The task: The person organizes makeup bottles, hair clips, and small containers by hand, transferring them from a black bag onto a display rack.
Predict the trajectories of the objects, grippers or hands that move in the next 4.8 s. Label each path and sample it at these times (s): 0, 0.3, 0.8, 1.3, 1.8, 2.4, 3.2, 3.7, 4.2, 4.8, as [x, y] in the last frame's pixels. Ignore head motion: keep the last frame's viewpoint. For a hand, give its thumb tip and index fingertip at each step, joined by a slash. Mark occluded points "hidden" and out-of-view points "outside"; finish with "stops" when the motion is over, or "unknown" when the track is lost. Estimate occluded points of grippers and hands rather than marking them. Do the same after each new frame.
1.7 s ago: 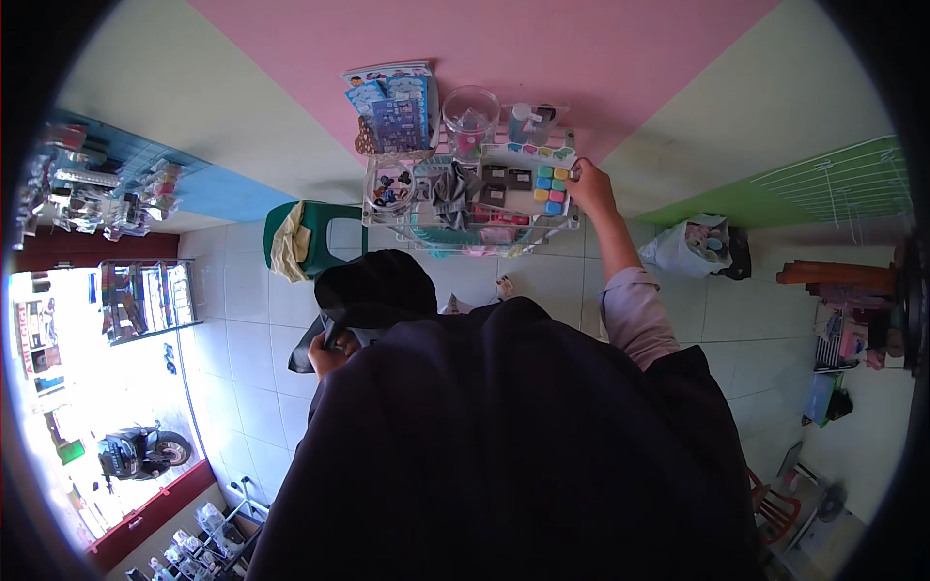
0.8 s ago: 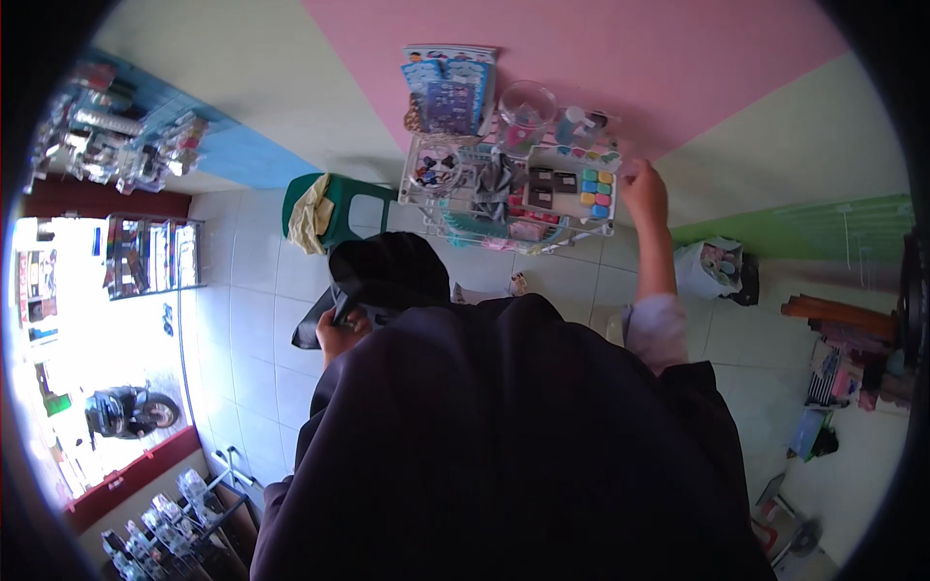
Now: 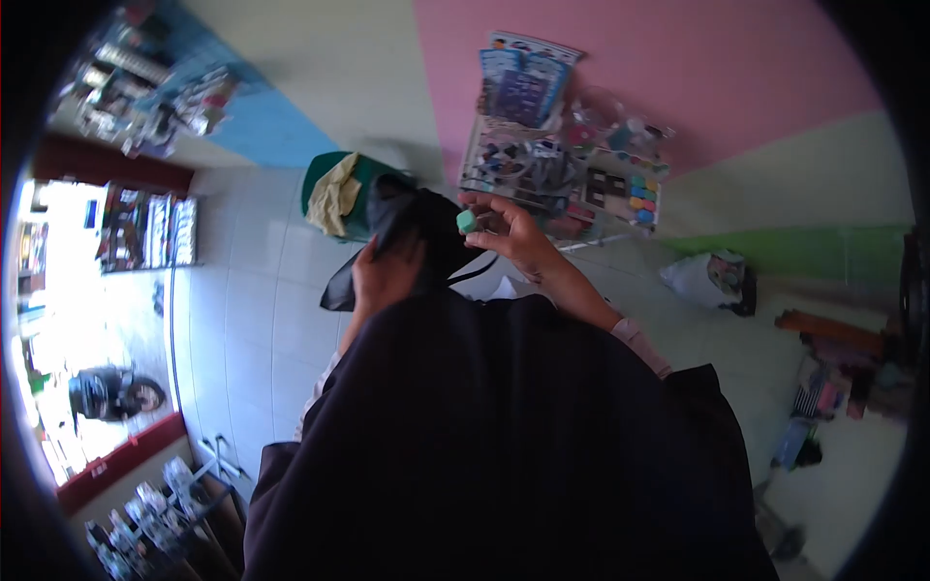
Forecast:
black tote bag: [410, 232] [407, 243] [404, 241] [415, 253] [407, 263] [446, 299] [564, 416] [615, 425] [612, 416] [607, 438]
small mint green container: [466, 221] [640, 207] [639, 214] hidden hidden hidden hidden hidden hidden hidden
grey cloth: [549, 170] [549, 170] [549, 170] [549, 170] [575, 205] [550, 339] hidden hidden hidden hidden
left hand: [375, 236]/[402, 220] [357, 248]/[378, 237] [354, 250]/[375, 241] [363, 260]/[382, 250] [371, 274]/[391, 269] [417, 302]/[433, 304] [512, 395]/[499, 380] [595, 368]/[594, 353] [622, 346]/[614, 332] [573, 418]/[602, 380]
right hand: [472, 237]/[464, 204] [625, 212]/[637, 199] [632, 217]/[640, 208] [585, 200]/[596, 178] [588, 198]/[588, 184] [560, 328]/[554, 323] [601, 428]/[600, 411] [660, 457]/[658, 449] [641, 457]/[653, 450] [656, 484]/[660, 466]

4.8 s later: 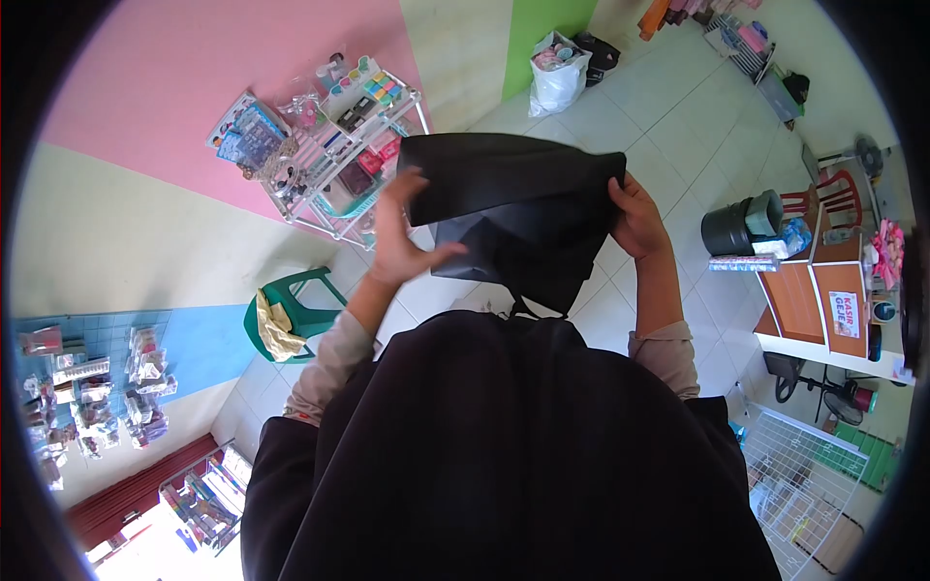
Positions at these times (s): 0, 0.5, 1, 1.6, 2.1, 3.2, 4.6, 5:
black tote bag: [516, 206] [520, 261] [512, 277] [563, 227] [581, 234] [513, 273] [620, 247] [610, 248]
left hand: [444, 223]/[407, 176] [456, 275]/[462, 266] [429, 314]/[436, 301] [518, 276]/[523, 211] [492, 179]/[518, 148] [467, 225]/[475, 223] [588, 248]/[606, 230] [577, 260]/[597, 248]
right hand: [613, 178]/[593, 166] [608, 253]/[588, 258] [590, 268]/[588, 248] [574, 219]/[585, 196] [587, 220]/[610, 184] [523, 337]/[530, 306] [646, 243]/[655, 234] [586, 216]/[593, 205]

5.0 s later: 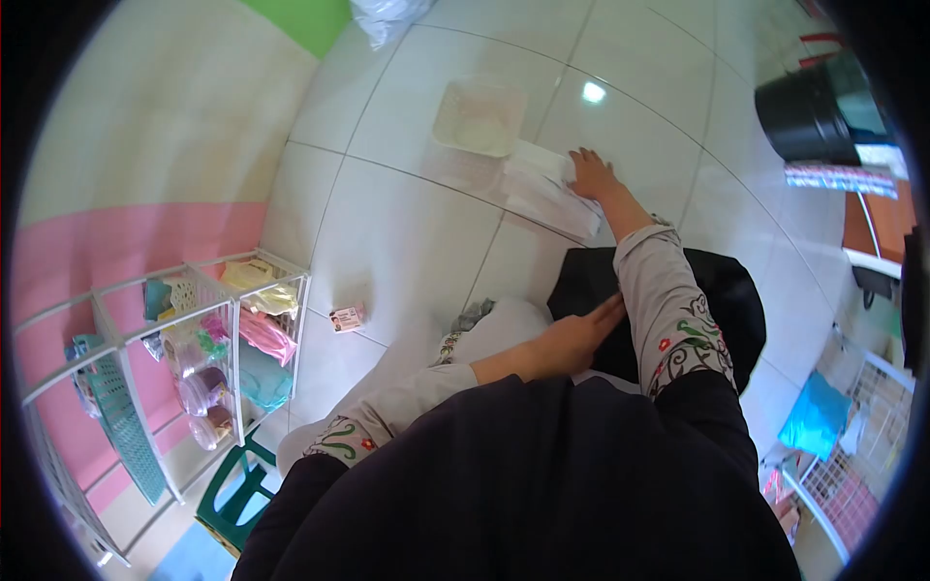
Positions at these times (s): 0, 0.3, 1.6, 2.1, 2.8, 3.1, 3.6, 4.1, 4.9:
black tote bag: [661, 308] [666, 305] [673, 305] [649, 299] [677, 268] stops
grey cloth: [474, 314] [474, 314] [474, 314] [474, 314] [474, 314] [474, 314] [462, 325] [500, 205] [520, 222]
white paper packaging: [552, 192] [555, 181] [615, 300] [615, 330] hidden hidden hidden hidden hidden
white plastic basket: [478, 119] [478, 119] [478, 119] [478, 119] [467, 136] [443, 197] [422, 222] stops
small clear box with pink label: [347, 318] [347, 318] [347, 318] [347, 318] [347, 318] [347, 318] [351, 313] [383, 267] [400, 255]
left hand: [583, 350]/[623, 300] [587, 338]/[621, 283] [597, 335]/[623, 267] [558, 298]/[562, 260] [408, 228]/[399, 225] [409, 213]/[401, 215] [373, 314]/[329, 300] [403, 277]/[366, 247] [414, 264]/[381, 231]
right hand: [568, 187]/[574, 153] [581, 176]/[585, 157] [611, 285]/[620, 256] [670, 278]/[688, 291] [477, 181]/[472, 173] [451, 238]/[447, 226] [466, 319]/[452, 318] [470, 196]/[500, 196] [497, 209]/[507, 217]

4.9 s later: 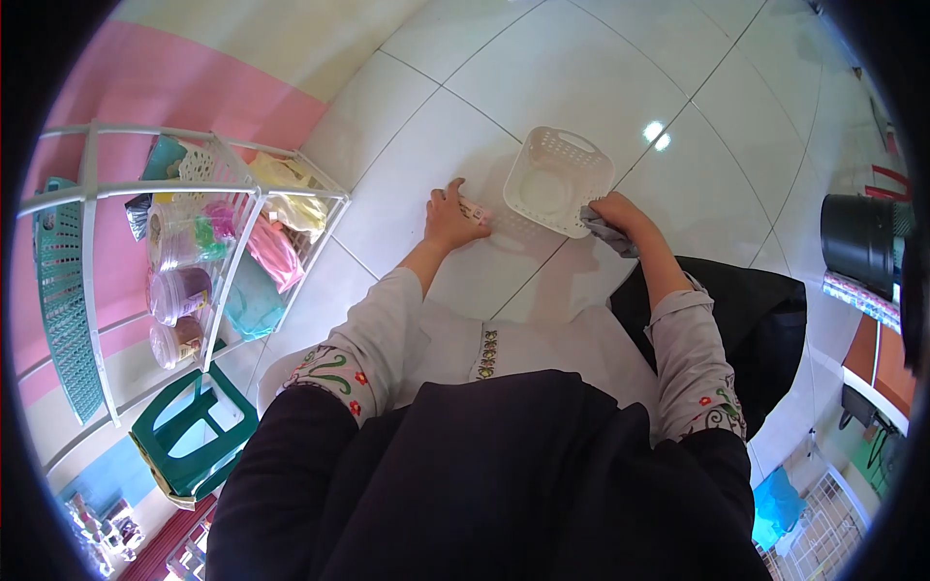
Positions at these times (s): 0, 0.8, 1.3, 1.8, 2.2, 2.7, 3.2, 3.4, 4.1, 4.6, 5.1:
grey cloth: [606, 229] [625, 193] hidden hidden hidden hidden hidden hidden hidden hidden hidden
small clear box with pink label: [472, 214] [449, 201] hidden hidden hidden hidden hidden hidden hidden hidden hidden
left hand: [484, 229]/[458, 179] [475, 223]/[415, 156] unknown
right hand: [591, 206]/[596, 219] [584, 159]/[589, 157] unknown

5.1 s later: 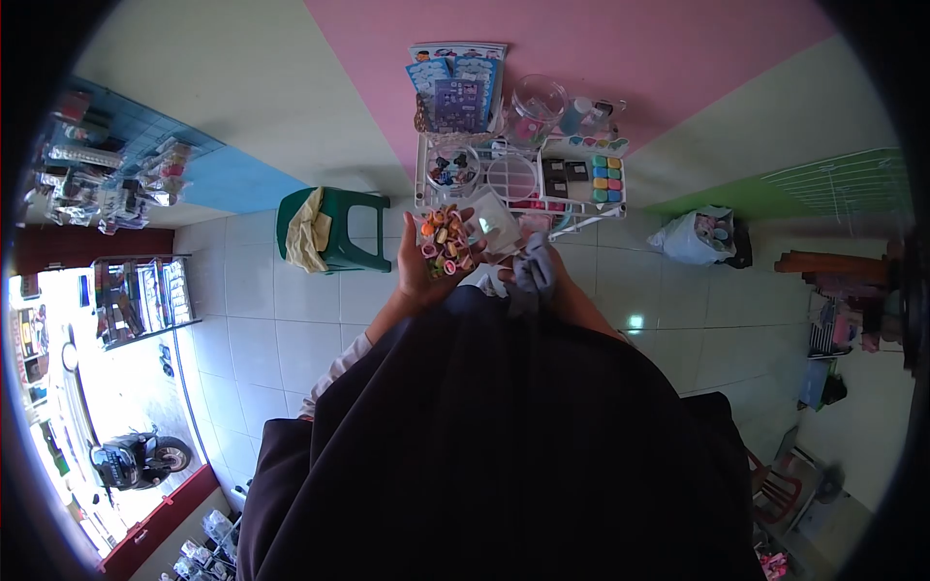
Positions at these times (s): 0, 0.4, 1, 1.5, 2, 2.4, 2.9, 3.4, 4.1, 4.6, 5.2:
grey cloth: [530, 270] [517, 272] [561, 228] [559, 225] [507, 238] [615, 187] [602, 168] [577, 165] stops
small clear box with pink label: [488, 221] [438, 230] [416, 243] [409, 248] [427, 222] [419, 218] [428, 210] [447, 199] hidden hidden [447, 207]
bunch of colorful hair clips: [448, 241] [405, 256] [384, 266] [378, 271] [392, 246] [383, 243] [392, 238] [428, 228] [436, 237] [436, 231] [418, 232]
left hand: [404, 212]/[464, 209] [366, 231]/[413, 221] [343, 244]/[398, 236] [337, 250]/[387, 241] [345, 221]/[407, 212] [341, 223]/[392, 209] [348, 219]/[400, 202] [378, 209]/[432, 192] [391, 211]/[450, 199] [388, 205]/[445, 196] [372, 209]/[432, 195]
right hand: [531, 225]/[500, 230] [509, 233]/[511, 218] [566, 203]/[577, 203] [566, 199]/[576, 198] [510, 195]/[516, 201] [636, 158]/[621, 160] [605, 147]/[617, 155] [480, 201]/[474, 182] [451, 227]/[439, 210] [450, 210]/[447, 201] [515, 170]/[516, 168]

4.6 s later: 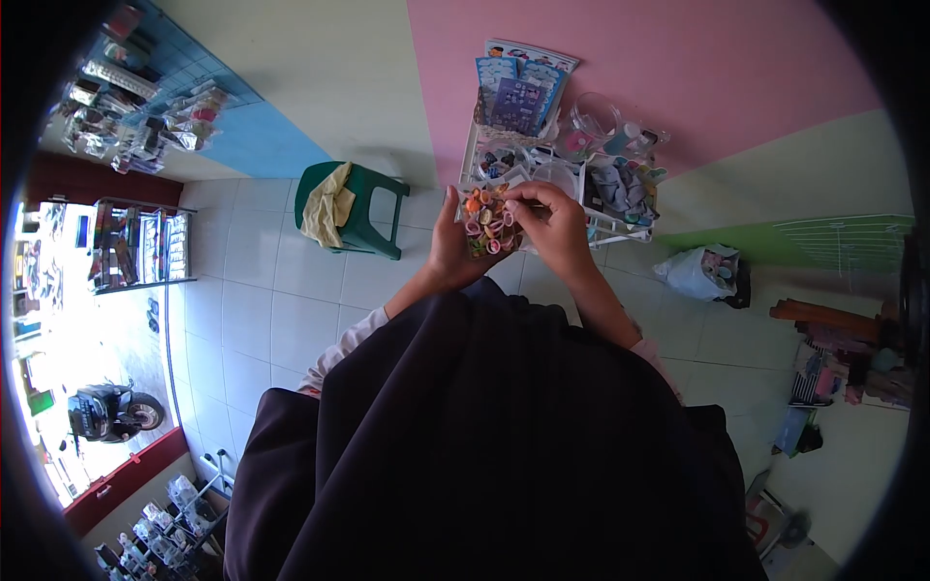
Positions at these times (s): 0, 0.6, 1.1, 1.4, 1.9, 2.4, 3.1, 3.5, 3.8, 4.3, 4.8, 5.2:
small clear box with pink label: hidden [501, 200] [504, 198] hidden hidden hidden hidden hidden hidden [577, 212] [519, 220] [517, 219]
bunch of colorful hair clips: [490, 221] [469, 219] [469, 217] [486, 219] [498, 217] [507, 227] [528, 221] [541, 216] [546, 213] [544, 208] [489, 235] [488, 236]
small cluster of orange and pink hair clips: hidden hidden hidden hidden hidden hidden hidden [549, 195] [558, 183] [577, 159] [551, 177] [552, 181]
left hand: [446, 187]/[505, 189] [427, 187]/[488, 187] [428, 187]/[486, 186] [450, 183]/[508, 186] [467, 187]/[520, 196] [478, 191]/[530, 203] [499, 186]/[548, 200] [507, 179]/[561, 188] [511, 174]/[565, 182] [502, 175]/[557, 182] [450, 208]/[507, 209] [448, 208]/[506, 209]
right hand: [513, 203]/[511, 194] [563, 179]/[563, 177] [559, 166]/[560, 158] [492, 218]/[490, 185] [495, 233]/[499, 198] [508, 239]/[505, 209] [536, 226]/[531, 206] [550, 210]/[550, 193] [558, 197]/[559, 183] [582, 172]/[580, 161] [553, 188]/[553, 177] [579, 178]/[572, 170]

